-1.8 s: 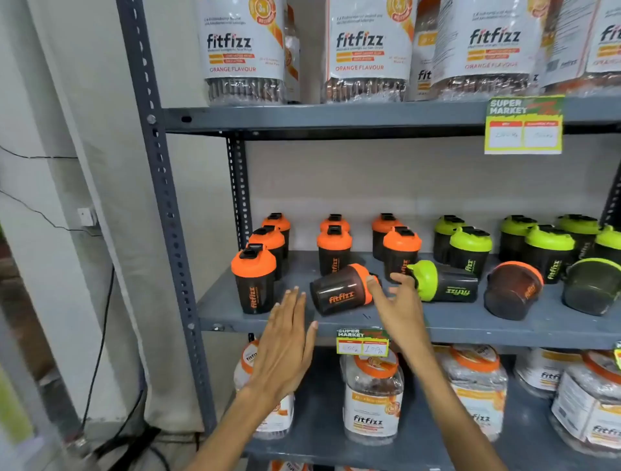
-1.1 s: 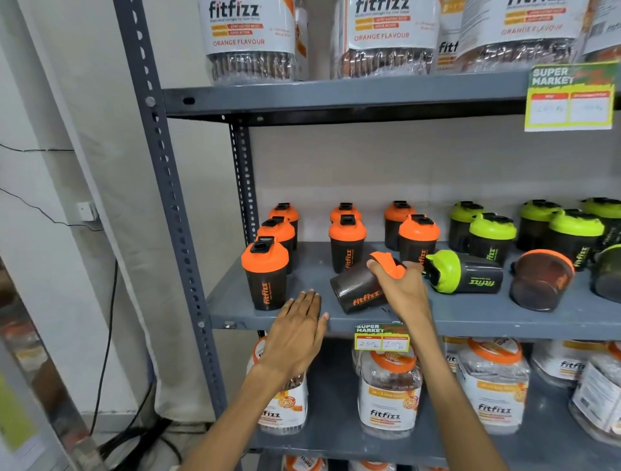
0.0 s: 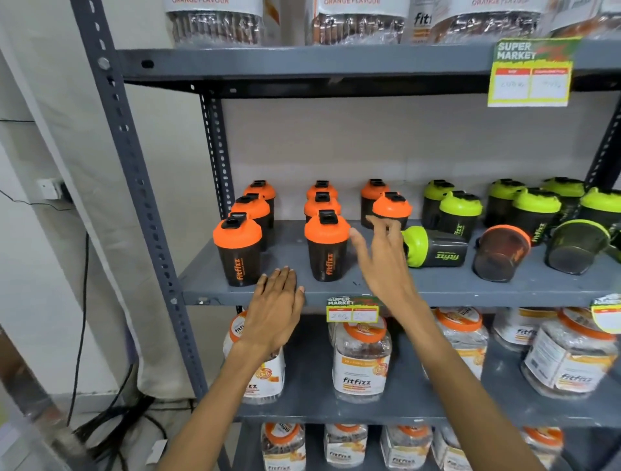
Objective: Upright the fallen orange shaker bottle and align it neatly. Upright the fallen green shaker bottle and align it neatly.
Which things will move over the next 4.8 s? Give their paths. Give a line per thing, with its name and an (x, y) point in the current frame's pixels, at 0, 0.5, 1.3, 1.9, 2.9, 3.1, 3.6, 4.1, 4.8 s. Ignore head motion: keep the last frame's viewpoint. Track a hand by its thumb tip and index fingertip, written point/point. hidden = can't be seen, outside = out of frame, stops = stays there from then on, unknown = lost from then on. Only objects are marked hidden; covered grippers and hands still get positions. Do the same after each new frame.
green-lidded black shaker bottle: (434, 249) (435, 247) (465, 237) (473, 237) (473, 237) (473, 237) (463, 235) (475, 235) (480, 239)
orange-lidded black shaker bottle: (501, 253) (501, 253) (501, 253) (503, 254) (433, 239) (406, 241) stops
left hand: (298, 288)/(291, 272) (311, 283)/(300, 272) (309, 283)/(301, 269) (309, 284)/(301, 271) (308, 286)/(301, 273) (309, 286)/(301, 272) (308, 286)/(300, 277) (309, 286)/(300, 276) (347, 292)/(338, 275)
right hand: (351, 234)/(370, 217) (430, 261)/(404, 223) (450, 241)/(463, 223) (504, 229)/(547, 260) (416, 265)/(459, 236) (389, 263)/(430, 239) (447, 249)/(486, 239) (452, 255)/(490, 248) (510, 266)/(530, 253)

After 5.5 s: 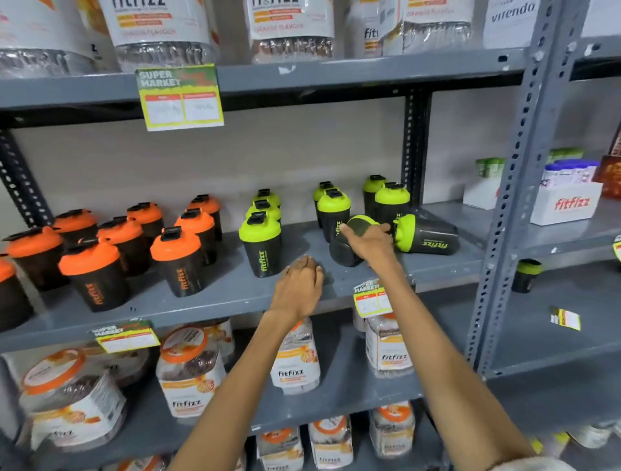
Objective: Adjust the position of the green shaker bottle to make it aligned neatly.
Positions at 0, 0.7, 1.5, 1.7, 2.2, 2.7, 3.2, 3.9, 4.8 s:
green-lidded black shaker bottle: (426, 235) (426, 235) (426, 235) (421, 233) (411, 227) (409, 226) (409, 223) (417, 219) (412, 226)
left hand: (317, 269)/(313, 269) (322, 270)/(317, 269) (325, 270)/(320, 270) (336, 269)/(329, 271) (342, 267)/(331, 265) (340, 268)/(328, 259) (388, 235)/(340, 230) (371, 245)/(333, 237) (372, 249)/(332, 240)
right hand: (339, 224)/(383, 231) (339, 242)/(374, 223) (385, 248)/(384, 230) (421, 248)/(410, 209) (418, 250)/(426, 206) (406, 238)/(431, 214) (402, 243)/(443, 223) (408, 239)/(435, 224) (401, 250)/(436, 226)

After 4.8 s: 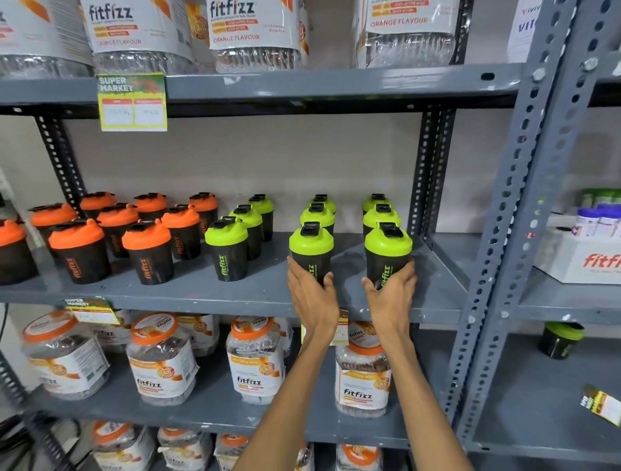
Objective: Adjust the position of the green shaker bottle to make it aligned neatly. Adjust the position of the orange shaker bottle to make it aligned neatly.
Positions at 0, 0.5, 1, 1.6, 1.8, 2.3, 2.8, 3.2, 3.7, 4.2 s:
left hand: (329, 273)/(288, 257) (328, 274)/(285, 260) (230, 301)/(200, 279) (163, 266)/(120, 255) (158, 269)/(127, 254) (157, 274)/(132, 255) (156, 276)/(132, 256) (90, 286)/(65, 263) outside (16, 270)/outside
right hand: (364, 280)/(411, 261) (368, 284)/(412, 261) (287, 301)/(293, 285) (197, 268)/(247, 253) (207, 270)/(240, 257) (206, 279)/(237, 264) (203, 281)/(243, 259) (148, 294)/(166, 274) (49, 277)/(91, 255) (49, 274)/(84, 257)

